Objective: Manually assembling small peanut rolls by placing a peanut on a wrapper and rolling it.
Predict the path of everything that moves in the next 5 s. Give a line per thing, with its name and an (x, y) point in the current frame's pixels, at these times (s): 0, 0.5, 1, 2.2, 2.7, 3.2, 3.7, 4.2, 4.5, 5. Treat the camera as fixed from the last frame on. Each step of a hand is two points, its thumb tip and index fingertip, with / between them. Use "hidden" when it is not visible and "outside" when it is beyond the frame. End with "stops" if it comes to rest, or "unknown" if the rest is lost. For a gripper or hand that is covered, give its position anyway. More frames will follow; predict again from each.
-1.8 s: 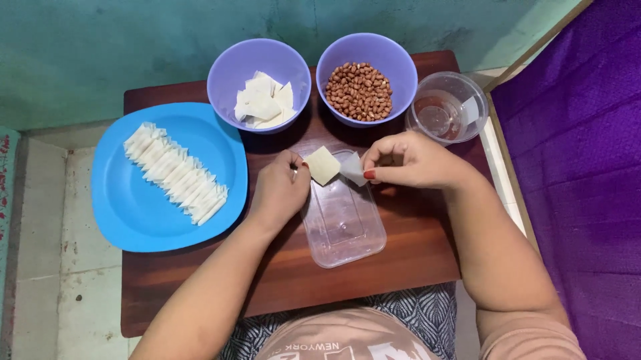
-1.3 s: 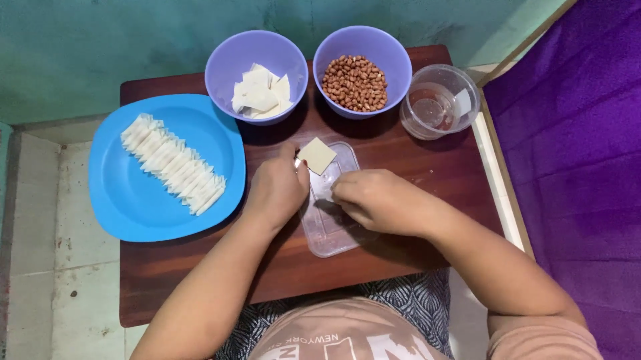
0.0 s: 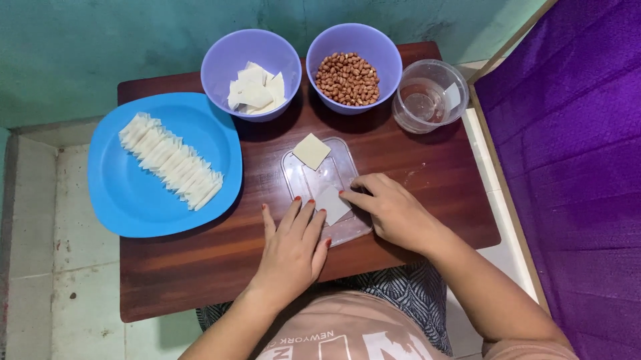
single reddish-brown peanut: hidden hidden hidden (373, 54) (350, 189) hidden hidden hidden hidden hidden
left hand: (328, 240)/(322, 210) (328, 240)/(322, 210) (330, 238)/(324, 205) (330, 242)/(328, 211) (325, 233)/(327, 209) (333, 225)/(329, 217) (333, 221)/(331, 217) stops
right hand: (364, 211)/(344, 195) (366, 215)/(343, 195) (387, 192)/(367, 172) (385, 54)/(375, 45) (365, 196)/(356, 191) (341, 208)/(328, 209) (339, 213)/(328, 200) stops

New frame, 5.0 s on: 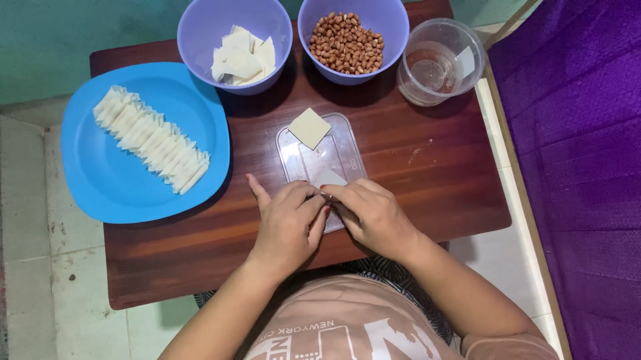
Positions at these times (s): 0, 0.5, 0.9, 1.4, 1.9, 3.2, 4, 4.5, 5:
right hand: (337, 202)/(321, 188) (335, 205)/(322, 186) (340, 201)/(323, 186) (342, 200)/(327, 182) (356, 194)/(329, 179) (336, 201)/(332, 198) (356, 198)/(331, 192) (342, 204)/(333, 196) (338, 202)/(335, 199)

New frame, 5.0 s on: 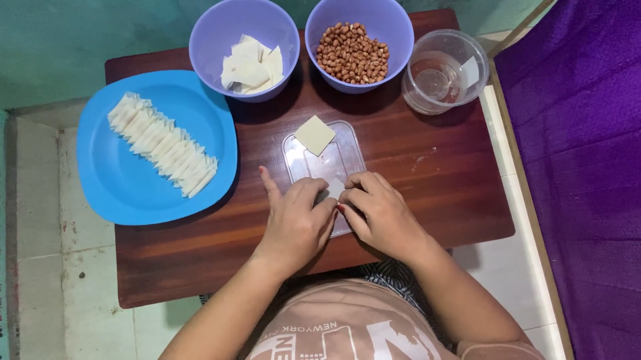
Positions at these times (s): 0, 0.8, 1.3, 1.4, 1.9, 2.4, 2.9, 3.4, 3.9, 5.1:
thin white pastry wrapper: (335, 192) (336, 189) (338, 188) (338, 187) (339, 187) (342, 195) stops
right hand: (343, 205)/(340, 201) (349, 204)/(340, 194) (345, 203)/(343, 198) (344, 202)/(342, 198) (346, 198)/(343, 195) (348, 200)/(343, 193) (367, 194)/(340, 191) (354, 207)/(344, 193) (350, 201)/(348, 196) (348, 200)/(345, 189)

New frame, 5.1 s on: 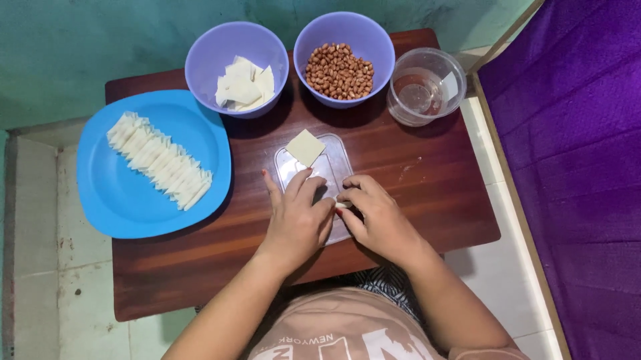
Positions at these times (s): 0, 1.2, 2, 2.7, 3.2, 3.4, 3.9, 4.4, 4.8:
thin white pastry wrapper: (340, 205) (305, 150) (314, 169) (319, 173) (319, 169) (314, 167) (313, 159) (302, 161) (108, 118)
left hand: (332, 208)/(330, 203) (301, 157)/(303, 162) (316, 185)/(316, 184) (313, 193)/(317, 197) (310, 183)/(313, 169) (310, 184)/(314, 164) (303, 174)/(305, 164) (289, 166)/(291, 160) (104, 133)/(103, 126)
right hand: (341, 210)/(337, 199) (310, 172)/(307, 136) (314, 185)/(312, 169) (316, 189)/(312, 178) (312, 187)/(311, 178) (313, 184)/(313, 175) (313, 179)/(312, 167) (317, 178)/(309, 166) (317, 171)/(311, 161)

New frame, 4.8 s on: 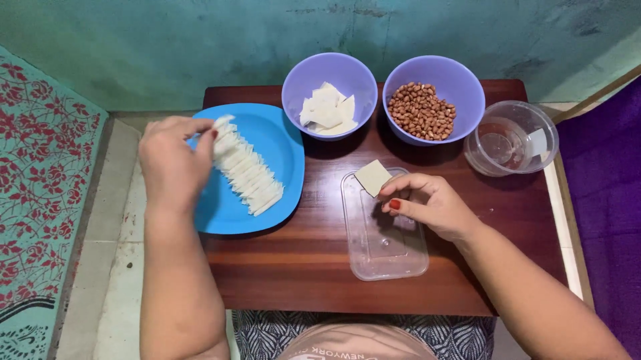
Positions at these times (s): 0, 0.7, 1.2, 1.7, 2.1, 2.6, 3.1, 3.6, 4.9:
stack of cream square wrappers: (373, 177) (373, 177) (373, 177) (373, 177) (373, 177) (373, 177) (378, 179) (387, 163) (387, 172)
left hand: (210, 133)/(212, 127) (214, 147)/(217, 143) (212, 146)/(216, 142) (220, 144)/(200, 121) (257, 144)/(226, 126) (264, 149)/(240, 116) (375, 186)/(365, 165) (387, 175)/(393, 170) (388, 179)/(395, 172)
right hand: (392, 203)/(386, 192) (389, 209)/(384, 198) (389, 211)/(384, 202) (394, 205)/(389, 198) (394, 205)/(390, 200) (399, 184)/(396, 179) (399, 184)/(396, 176) (387, 188)/(390, 171) (397, 183)/(392, 174)

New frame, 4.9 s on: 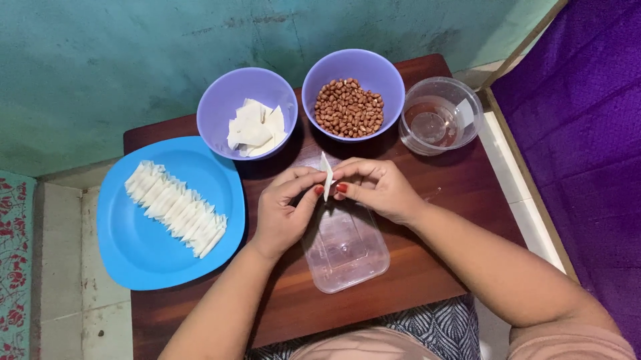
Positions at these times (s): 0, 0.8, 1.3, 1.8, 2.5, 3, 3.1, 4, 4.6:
left hand: (323, 185)/(327, 177) (332, 195)/(328, 186) (330, 190)/(324, 179) stops

